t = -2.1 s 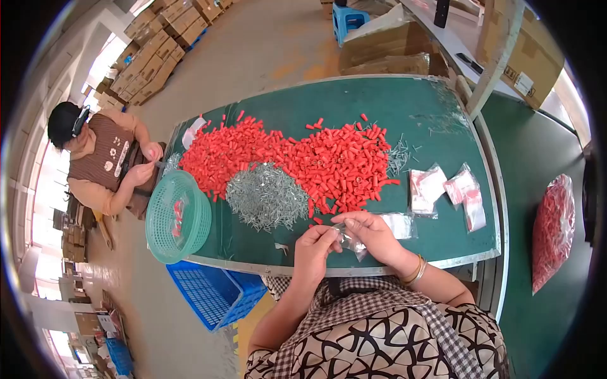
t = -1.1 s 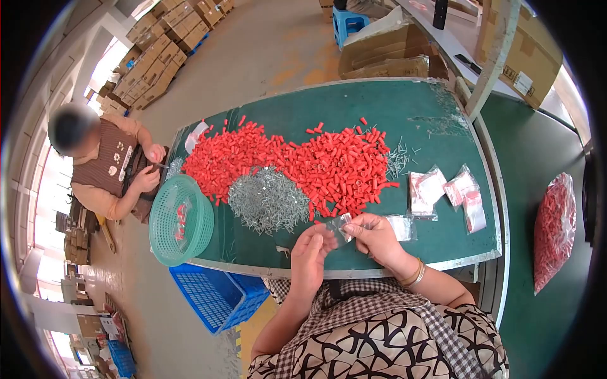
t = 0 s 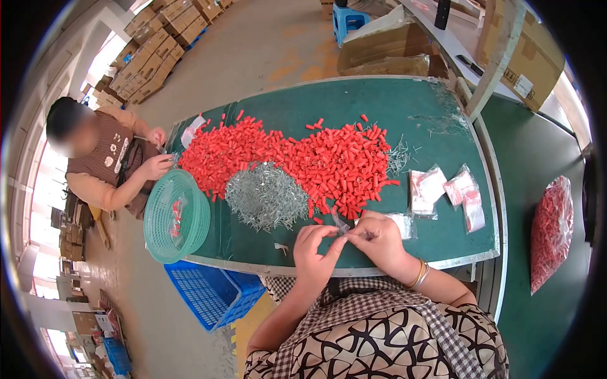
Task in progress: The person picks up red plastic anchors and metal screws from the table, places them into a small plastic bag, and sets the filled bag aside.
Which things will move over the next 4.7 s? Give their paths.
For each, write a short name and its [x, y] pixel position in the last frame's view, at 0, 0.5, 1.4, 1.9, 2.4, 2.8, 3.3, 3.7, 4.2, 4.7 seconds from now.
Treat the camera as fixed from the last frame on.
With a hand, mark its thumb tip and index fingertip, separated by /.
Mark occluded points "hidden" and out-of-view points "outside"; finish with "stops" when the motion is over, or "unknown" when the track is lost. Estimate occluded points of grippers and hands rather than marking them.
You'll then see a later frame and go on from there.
small clear zip bag: [340, 225] [350, 224] [348, 245] [364, 238] [367, 237] [368, 233] [365, 234] [360, 235] [362, 237] [354, 235]
bunch of red plastic anchors: hidden hidden hidden hidden hidden [352, 225] [361, 235] [355, 237] [356, 238] [349, 235]
left hand: [339, 237]/[332, 228] [341, 237]/[339, 231] [338, 244]/[336, 245] [322, 221]/[319, 212] [326, 215]/[326, 212] [350, 228]/[355, 221] [354, 234]/[351, 224] [288, 207]/[283, 197] [283, 200]/[281, 198] [305, 224]/[309, 218]
right hand: [349, 237]/[353, 235] [348, 239]/[353, 237] [347, 258]/[339, 230] [352, 258]/[350, 229] [354, 255]/[353, 227] [354, 250]/[355, 220] [349, 250]/[349, 220] [346, 254]/[345, 224] [348, 253]/[347, 225] [342, 251]/[340, 223]

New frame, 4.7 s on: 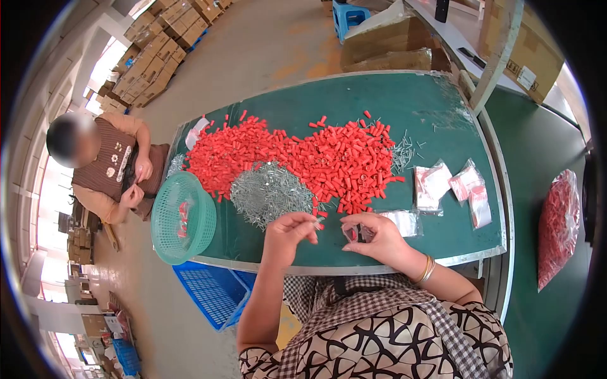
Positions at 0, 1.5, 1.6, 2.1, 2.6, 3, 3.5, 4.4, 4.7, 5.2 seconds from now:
small clear zip bag: [358, 234] [358, 242] [355, 239] [347, 243] [349, 244] [322, 246] hidden hidden hidden hidden
small clear zip bag: hidden hidden hidden hidden hidden hidden hidden [357, 226] [357, 237] [346, 249]
bunch of red plastic anchors: [353, 234] [355, 244] [352, 241] [346, 246] [347, 247] [322, 251] hidden hidden hidden hidden
pinch of metal screws: [316, 222] [350, 243] hidden hidden hidden hidden hidden hidden hidden hidden
left hand: [309, 223]/[313, 217] [338, 251]/[331, 237] [347, 254]/[336, 234] [337, 244]/[336, 223] [338, 243]/[336, 240] [304, 243]/[301, 240] [338, 252]/[333, 238] [335, 233]/[336, 224] [341, 235]/[340, 225] [341, 237]/[340, 233]
right hand: [346, 250]/[344, 221] [347, 255]/[343, 228] [347, 251]/[342, 225] [354, 238]/[352, 234] [355, 239]/[354, 238] [350, 237]/[346, 238] [365, 201]/[346, 214] [358, 235]/[364, 200] [358, 233]/[357, 225] [353, 236]/[352, 231]

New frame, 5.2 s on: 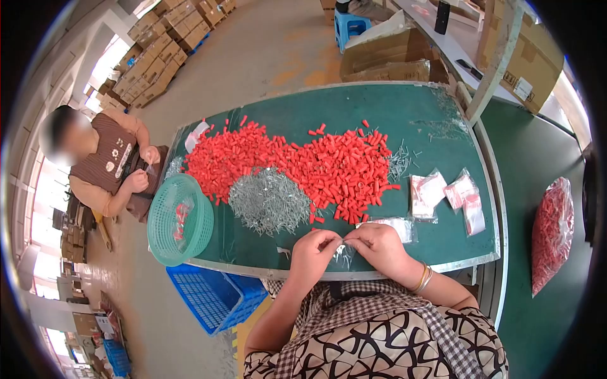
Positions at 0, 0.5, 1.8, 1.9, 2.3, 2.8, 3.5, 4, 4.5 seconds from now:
small clear zip bag: [343, 253] [344, 254] [342, 252] [341, 253] [345, 228] [352, 226] [341, 228] [340, 230] [349, 245]
left hand: [338, 242]/[337, 238] [341, 238]/[342, 237] [344, 237]/[343, 233] [344, 236]/[343, 233] [348, 238]/[340, 232] [334, 236]/[332, 237] [334, 237]/[329, 237] [334, 232]/[326, 218] [341, 246]/[334, 217]
right hand: [350, 240]/[349, 236] [346, 245]/[355, 247] [354, 246]/[352, 247] [356, 247]/[354, 248] [354, 239]/[358, 238] [356, 233]/[360, 235] [350, 232]/[358, 236] [347, 244]/[353, 234] [345, 263]/[341, 231]

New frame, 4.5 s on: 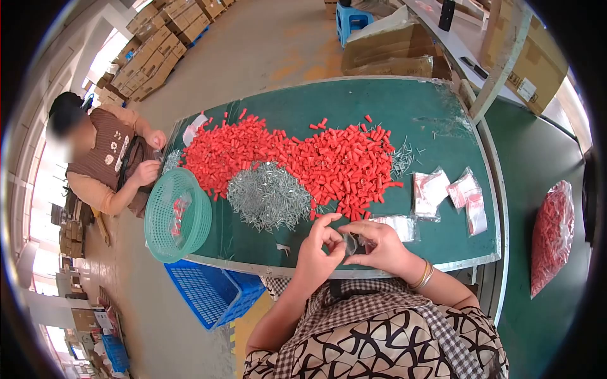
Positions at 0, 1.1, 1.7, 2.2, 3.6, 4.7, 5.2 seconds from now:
small clear zip bag: [352, 244] [369, 243] [367, 238] [355, 232] [377, 231] [366, 236] [368, 236]
pinch of metal screws: hidden hidden [311, 193] [342, 225] hidden hidden hidden
left hand: [343, 245]/[336, 215] [320, 217]/[320, 216] [310, 192]/[313, 193] [342, 227]/[341, 221] [356, 230]/[355, 222] [351, 242]/[352, 228] [320, 224]/[318, 218]
right hand: [347, 263]/[344, 230] [358, 260]/[356, 230] [358, 253]/[356, 225] [345, 248]/[345, 219] [369, 245]/[372, 215] [355, 251]/[354, 220] [357, 252]/[356, 222]

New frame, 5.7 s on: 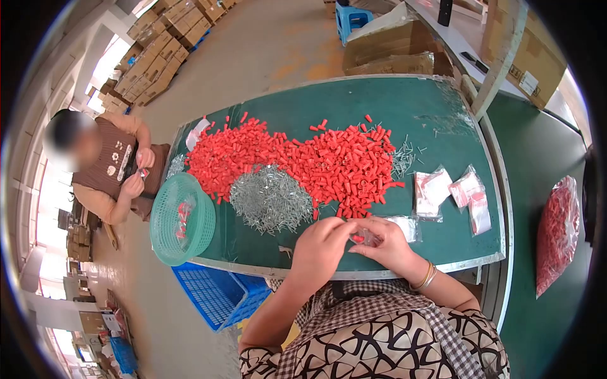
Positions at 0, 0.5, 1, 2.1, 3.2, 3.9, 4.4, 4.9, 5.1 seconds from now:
small clear zip bag: [363, 238] [359, 236] [351, 239] [309, 246] hidden hidden hidden hidden hidden
small clear zip bag: hidden hidden hidden [367, 240] [340, 243] [344, 242] [345, 253] [342, 245] [342, 244]
bunch of red plastic anchors: [358, 239] [349, 240] hidden [308, 251] hidden hidden hidden hidden hidden
left hand: [346, 238]/[348, 227] [341, 239]/[342, 234] [343, 240]/[344, 237] [287, 244]/[287, 243] [334, 244]/[331, 245] [333, 241]/[329, 223] [341, 242]/[341, 240] [334, 237]/[334, 237] [335, 237]/[334, 236]
right hand: [353, 250]/[352, 221] [351, 244]/[349, 221] [354, 241]/[353, 237] [349, 248]/[347, 242] [341, 245]/[344, 247] [350, 238]/[347, 235] [349, 246]/[350, 246] [346, 238]/[346, 244] [350, 240]/[345, 245]

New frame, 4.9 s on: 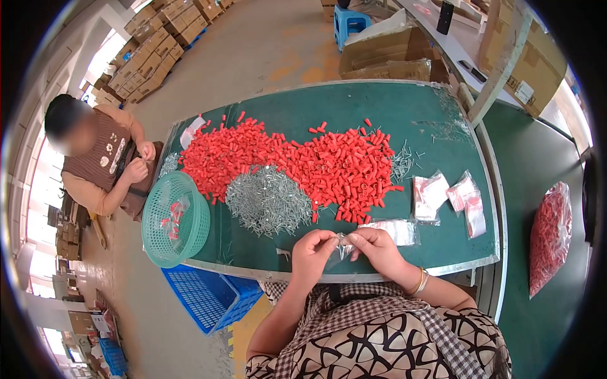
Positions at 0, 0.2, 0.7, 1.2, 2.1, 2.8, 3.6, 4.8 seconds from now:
small clear zip bag: [343, 247] [343, 247] [346, 250] [346, 246] [346, 229] [345, 253] [364, 249] [367, 253]
left hand: [335, 240]/[335, 239] [336, 239]/[335, 239] [339, 242]/[340, 240] [340, 237]/[336, 231] [343, 238]/[337, 228] [343, 251]/[336, 224] [317, 224]/[312, 222] [325, 212]/[325, 212]
right hand: [348, 240]/[347, 246] [352, 242]/[347, 248] [349, 246]/[351, 246] [353, 244]/[352, 246] [351, 241]/[356, 241] [347, 270]/[341, 241] [359, 264]/[360, 239] [363, 269]/[363, 244]

